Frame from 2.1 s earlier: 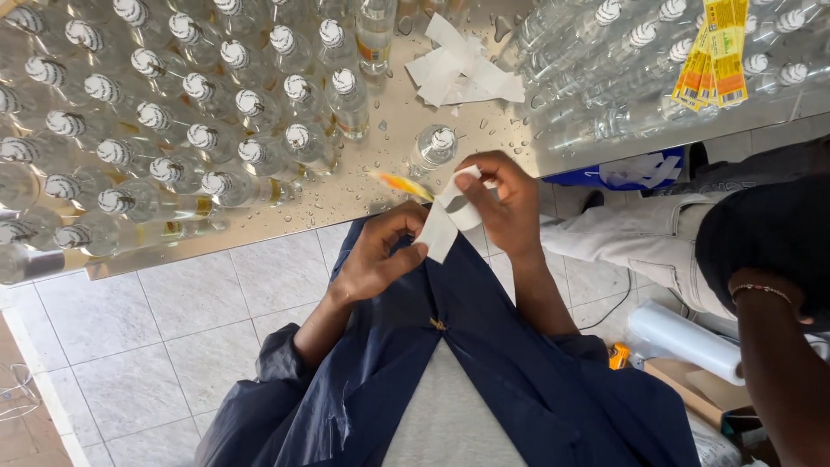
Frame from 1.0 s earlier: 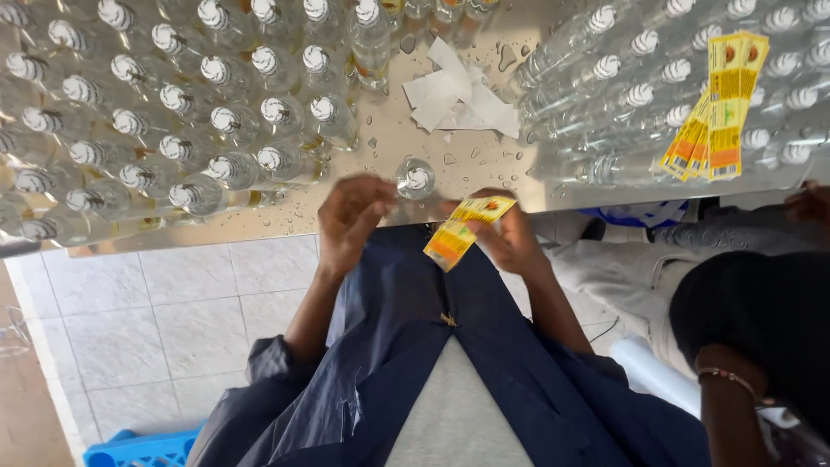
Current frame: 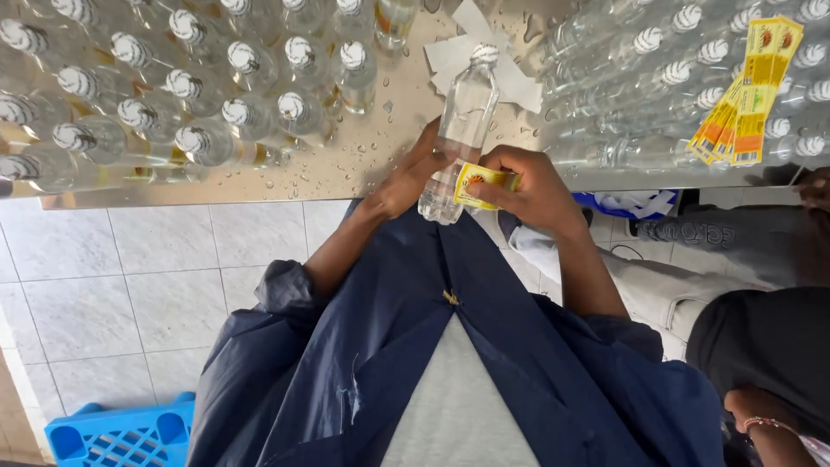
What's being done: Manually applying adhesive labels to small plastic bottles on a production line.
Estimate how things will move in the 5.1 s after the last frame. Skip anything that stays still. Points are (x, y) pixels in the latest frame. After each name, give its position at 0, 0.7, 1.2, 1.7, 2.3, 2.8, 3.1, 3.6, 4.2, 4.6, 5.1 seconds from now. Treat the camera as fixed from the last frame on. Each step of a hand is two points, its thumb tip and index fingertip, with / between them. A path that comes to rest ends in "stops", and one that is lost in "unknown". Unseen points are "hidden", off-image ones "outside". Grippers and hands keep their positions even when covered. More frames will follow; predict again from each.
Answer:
clear plastic bottle with white cap: (460, 134) (452, 138) (450, 140) (454, 141) (448, 137) (409, 111) (417, 123) (371, 134) (329, 156) (351, 197) (376, 136)
yellow adhesive label: (484, 187) (472, 198) (470, 199) (471, 200) (457, 192) (444, 162) (458, 183) (452, 211) (405, 193) (412, 196) (427, 169)
white label backing paper: hidden hidden hidden hidden hidden hidden hidden (418, 183) (505, 114) (534, 21) (534, 21)
left hand: (453, 148)/(453, 106) (444, 160)/(440, 111) (444, 166)/(439, 115) (446, 167)/(443, 117) (438, 147)/(441, 109) (437, 120)/(389, 88) (428, 186)/(411, 118) (391, 178)/(364, 124) (344, 202)/(338, 144) (373, 242)/(367, 170) (393, 160)/(371, 116)
right hand: (475, 191)/(487, 183) (456, 204)/(472, 191) (456, 207)/(473, 191) (454, 206)/(472, 190) (432, 189)/(482, 132) (407, 223)/(476, 149) (472, 180)/(448, 180) (415, 186)/(424, 185) (536, 83)/(549, 90) (527, 63)/(569, 32) (450, 186)/(444, 165)

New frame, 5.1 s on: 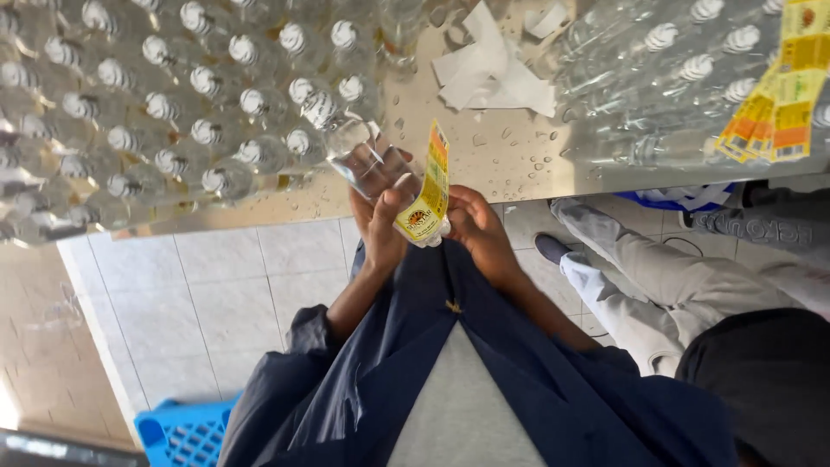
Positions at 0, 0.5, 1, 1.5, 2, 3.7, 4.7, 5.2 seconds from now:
clear plastic bottle with white cap: (377, 169) (400, 180) (446, 198) (407, 245) (396, 224) hidden hidden hidden
yellow adhesive label: (429, 195) (422, 204) (445, 258) (431, 294) (414, 217) hidden hidden hidden
yellow adhesive label: hidden hidden hidden hidden hidden (763, 100) (519, 155) (496, 221)
left hand: (391, 192)/(371, 150) (413, 137)/(368, 107) (464, 125)/(472, 138) (337, 218)/(379, 214) (367, 256)/(355, 220) (384, 205)/(385, 195) (505, 130)/(506, 129) (481, 254)/(481, 263)
right hand: (454, 208)/(451, 185) (419, 216)/(450, 177) (478, 244)/(422, 203) (485, 262)/(409, 291) (420, 181)/(414, 207) (764, 117)/(791, 116) (525, 197)/(529, 188) (508, 255)/(511, 261)

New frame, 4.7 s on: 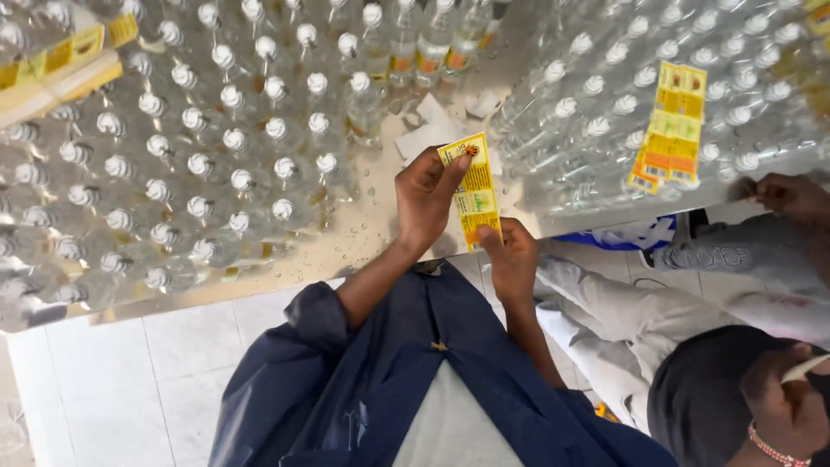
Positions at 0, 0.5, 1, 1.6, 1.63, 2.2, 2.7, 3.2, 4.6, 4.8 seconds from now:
yellow adhesive label: (473, 191) (457, 237) (455, 250) (458, 270) (458, 270) (456, 275) (444, 287) (449, 293) (456, 246) (454, 253)
white label backing paper: hidden (457, 237) (455, 250) (458, 268) (458, 267) (455, 273) hidden hidden (457, 241) (459, 243)
left hand: (457, 169)/(459, 169) (446, 262)/(447, 269) (443, 287)/(446, 293) (443, 290)/(448, 290) (442, 289)/(448, 290) (446, 282)/(451, 281) (443, 276)/(453, 278) (444, 278)/(453, 276) (439, 256)/(444, 248) (441, 260)/(443, 251)
right hand: (485, 226)/(488, 220) (474, 271)/(478, 276) (464, 303)/(455, 304) (461, 300)/(454, 308) (461, 300)/(454, 307) (458, 298)/(455, 291) (458, 285)/(456, 264) (460, 282)/(464, 278) (459, 264)/(470, 253) (453, 251)/(450, 266)

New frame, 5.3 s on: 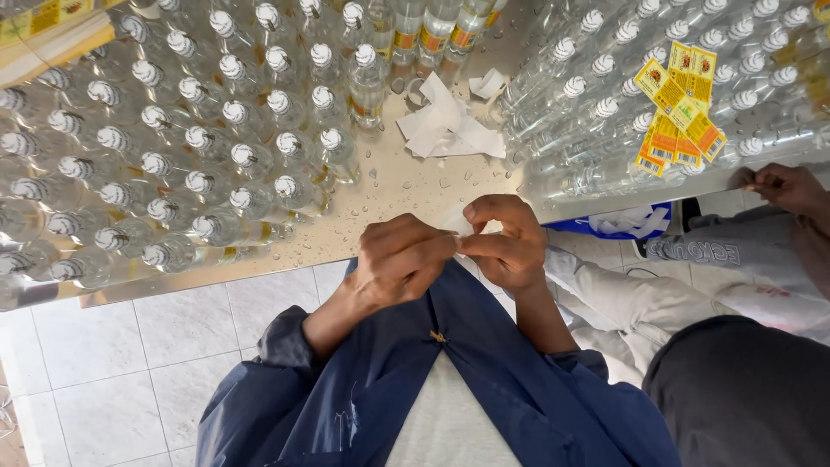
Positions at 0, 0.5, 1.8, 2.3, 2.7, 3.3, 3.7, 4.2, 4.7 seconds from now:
yellow adhesive label: (456, 230) (471, 253) (481, 284) (487, 289) (481, 292) (552, 295) (599, 325) (646, 322) (549, 235)
white label backing paper: (456, 224) (474, 238) (498, 291) (505, 291) (491, 271) (525, 296) (580, 333) (633, 284) hidden
clear plastic bottle with white cap: hidden hidden hidden hidden hidden hidden (543, 80) (534, 63) (484, 200)
left hand: (447, 237)/(456, 238) (431, 248)/(460, 239) (463, 281)/(471, 260) (459, 268)/(463, 251) (468, 271)/(450, 267) (491, 293)/(488, 283) (507, 140)/(510, 112) (533, 86)/(521, 40) (480, 210)/(458, 161)
right hand: (459, 232)/(454, 248) (485, 258)/(490, 260) (516, 307)/(539, 324) (541, 306)/(564, 328) (492, 300)/(550, 286) (538, 299)/(638, 288) (609, 321)/(687, 297) (669, 305)/(671, 293) (535, 228)/(528, 212)

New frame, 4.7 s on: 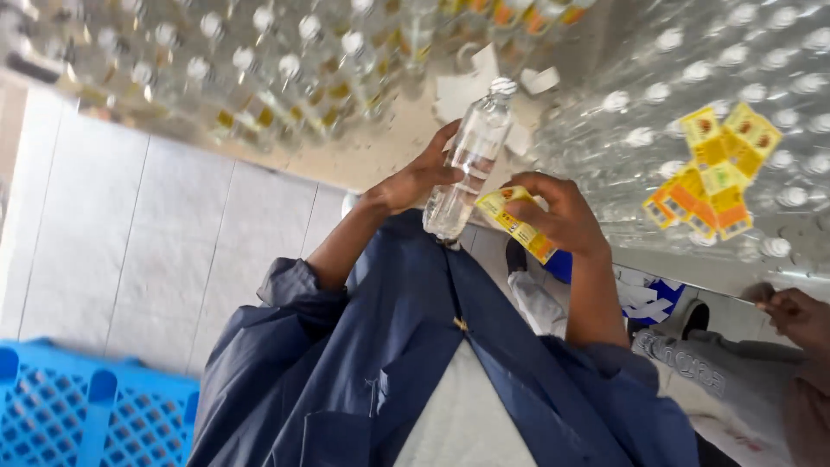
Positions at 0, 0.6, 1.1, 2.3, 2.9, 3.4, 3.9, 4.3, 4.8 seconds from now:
yellow adhesive label: (516, 223) (434, 205) (442, 200) (416, 161) (411, 141) (442, 188) (388, 192) (367, 162) (406, 143)
white label backing paper: hidden hidden hidden hidden hidden (444, 158) (447, 179) (536, 103) (525, 101)
clear plastic bottle with white cap: (469, 161) (397, 129) (411, 122) (405, 96) (385, 89) (409, 116) (364, 126) (336, 117) (372, 113)
left hand: (461, 168)/(465, 117) (387, 136)/(397, 85) (398, 136)/(410, 82) (377, 103)/(397, 61) (395, 110)/(366, 56) (403, 161)/(404, 94) (358, 120)/(376, 103) (342, 107)/(344, 98) (412, 124)/(355, 85)
right hand: (506, 209)/(507, 193) (404, 190)/(417, 189) (413, 188)/(427, 188) (391, 147)/(441, 110) (382, 192)/(441, 132) (470, 165)/(439, 142) (455, 160)/(465, 165) (521, 150)/(564, 135) (376, 176)/(419, 130)

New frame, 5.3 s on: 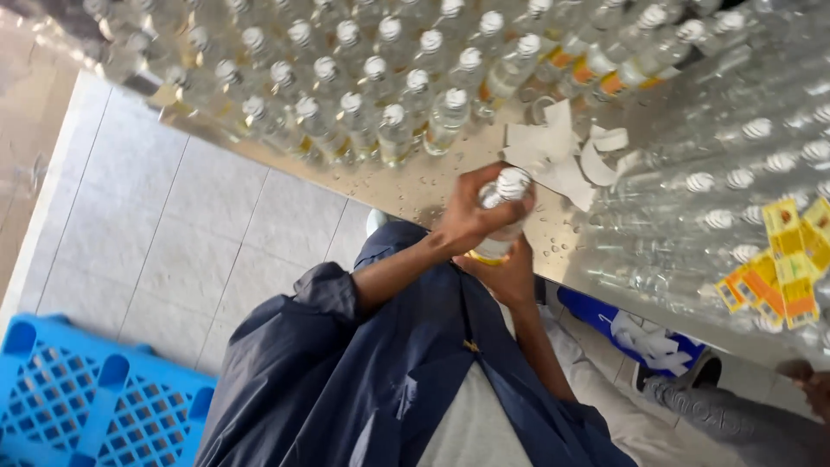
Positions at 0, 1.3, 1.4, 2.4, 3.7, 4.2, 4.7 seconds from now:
yellow adhesive label: (791, 259) (791, 259) (791, 259) (751, 236) (529, 228) (513, 263) (473, 287)
left hand: (533, 214)/(531, 186) (201, 160)/(175, 165) (221, 179)/(208, 182) (468, 211)/(474, 206) (505, 271)/(515, 279) (508, 262)/(518, 271) (502, 253)/(504, 264)
right hand: (458, 268)/(486, 225) (523, 221)/(517, 219) (571, 231)/(571, 227) (768, 250)/(777, 251) (518, 289)/(508, 295) (524, 268)/(520, 272) (503, 261)/(513, 251)

